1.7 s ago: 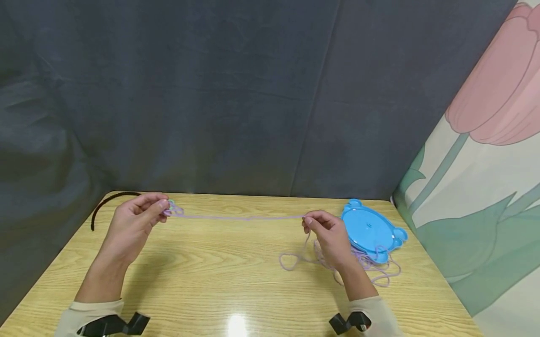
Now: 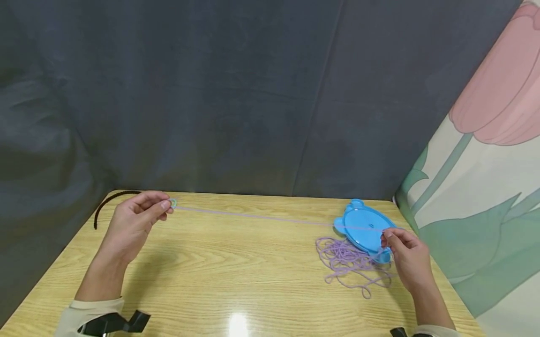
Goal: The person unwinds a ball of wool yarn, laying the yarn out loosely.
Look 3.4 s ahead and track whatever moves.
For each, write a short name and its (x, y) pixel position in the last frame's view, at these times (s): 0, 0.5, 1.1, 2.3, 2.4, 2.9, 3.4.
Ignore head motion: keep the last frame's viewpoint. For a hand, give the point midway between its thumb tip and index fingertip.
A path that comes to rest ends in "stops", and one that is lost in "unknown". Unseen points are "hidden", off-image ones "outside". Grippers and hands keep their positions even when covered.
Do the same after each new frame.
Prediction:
purple wool yarn: (343, 256) (342, 256) (327, 260) (343, 257) stops
left hand: (176, 202) (186, 205) (192, 207) (196, 209) stops
right hand: (390, 234) (368, 238) (313, 221) (203, 226) (208, 226) (268, 223) (337, 229)

